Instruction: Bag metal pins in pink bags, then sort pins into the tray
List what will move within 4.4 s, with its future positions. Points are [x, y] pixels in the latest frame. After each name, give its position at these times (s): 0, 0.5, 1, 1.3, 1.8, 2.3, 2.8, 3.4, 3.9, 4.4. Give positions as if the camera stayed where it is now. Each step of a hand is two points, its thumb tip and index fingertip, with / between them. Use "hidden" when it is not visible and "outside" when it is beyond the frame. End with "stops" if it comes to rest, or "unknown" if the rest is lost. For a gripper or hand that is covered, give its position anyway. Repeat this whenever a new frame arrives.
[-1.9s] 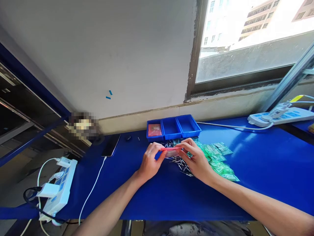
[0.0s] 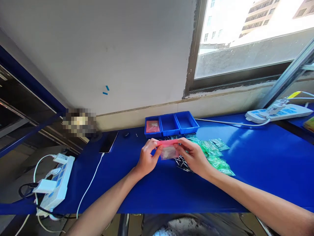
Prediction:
pink zip bag of pins: [168, 149] [170, 153] [168, 152] [168, 153] [171, 149] [166, 143] [167, 146] [168, 144] [167, 144] [168, 148]
left hand: [162, 146]/[164, 149] [162, 147]/[164, 149] [162, 146]/[162, 149] [161, 145]/[162, 150] [163, 149]/[165, 138] [164, 147]/[162, 149] [163, 147]/[163, 148] [159, 148]/[166, 140] [162, 147]/[163, 144] [167, 155]/[164, 159]

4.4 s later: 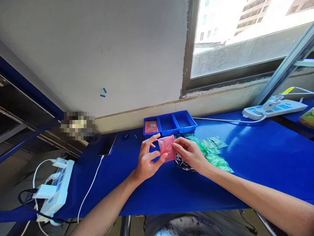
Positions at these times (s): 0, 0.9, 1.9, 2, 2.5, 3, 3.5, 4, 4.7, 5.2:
pink zip bag of pins: [167, 148] [166, 140] [172, 151] [174, 151] [169, 139] [171, 141] stops
left hand: [166, 155]/[163, 158] [157, 150]/[167, 144] [165, 155]/[165, 157] [164, 154]/[167, 153] [163, 151]/[166, 144] [166, 152]/[168, 146] [165, 152]/[167, 145] [165, 152]/[167, 144] [166, 153]/[169, 144] [167, 154]/[170, 146]
right hand: [173, 143]/[174, 149] [179, 138]/[175, 144] [174, 142]/[177, 144] [174, 142]/[176, 141] [176, 141]/[176, 143] stops

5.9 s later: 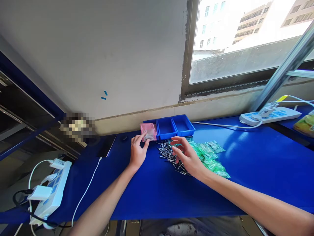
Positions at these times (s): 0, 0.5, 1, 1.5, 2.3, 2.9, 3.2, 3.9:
pile of metal pins: [172, 156] [172, 156] [172, 156] [172, 156] [172, 156] [172, 156] [172, 156] [165, 153]
left hand: [148, 140]/[148, 133] [147, 139]/[144, 129] [151, 140]/[147, 129] [153, 143]/[152, 131] [153, 144]/[152, 132] [154, 145]/[150, 132] [160, 150]/[160, 141] [167, 161]/[166, 147]
right hand: [173, 146]/[172, 140] [170, 154]/[167, 153] [168, 158]/[165, 158] [168, 156]/[164, 155] [169, 156]/[163, 146] [170, 156]/[163, 147] [170, 157]/[166, 146] [170, 159]/[166, 150]

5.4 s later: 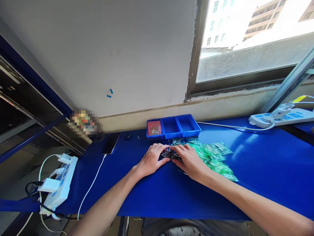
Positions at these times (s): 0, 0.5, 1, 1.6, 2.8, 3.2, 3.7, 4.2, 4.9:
pile of metal pins: [170, 154] [170, 155] [171, 156] [172, 158] [172, 158] [173, 160] stops
left hand: [170, 159]/[171, 147] [170, 159]/[170, 151] [170, 159]/[170, 153] stops
right hand: [175, 158]/[170, 150] [175, 158]/[170, 153] [174, 158]/[172, 157] stops

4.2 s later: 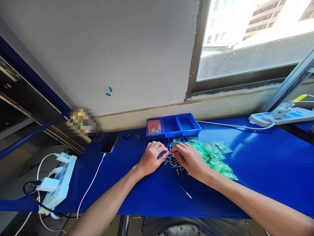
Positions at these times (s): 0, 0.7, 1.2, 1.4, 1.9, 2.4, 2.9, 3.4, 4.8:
right hand: [174, 153]/[172, 154] [173, 153]/[172, 154] [173, 152]/[173, 153] [173, 153]/[173, 154] [176, 151]/[175, 151] [177, 150]/[175, 149] [176, 152]/[174, 151] [176, 151]/[174, 151] [179, 148]/[174, 147]

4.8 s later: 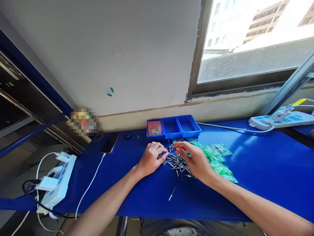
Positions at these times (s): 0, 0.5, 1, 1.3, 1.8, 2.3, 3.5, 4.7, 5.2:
silver metal pin: [173, 148] [176, 145] [179, 141] [175, 145] [176, 146] [174, 147] [169, 149] [173, 148] [173, 149]
right hand: [179, 149]/[174, 148] [179, 144]/[175, 145] [180, 143]/[175, 137] [178, 145]/[175, 146] [177, 146]/[180, 147] [178, 144]/[175, 150] [175, 149]/[173, 150] [176, 148]/[175, 149] [179, 149]/[176, 150]

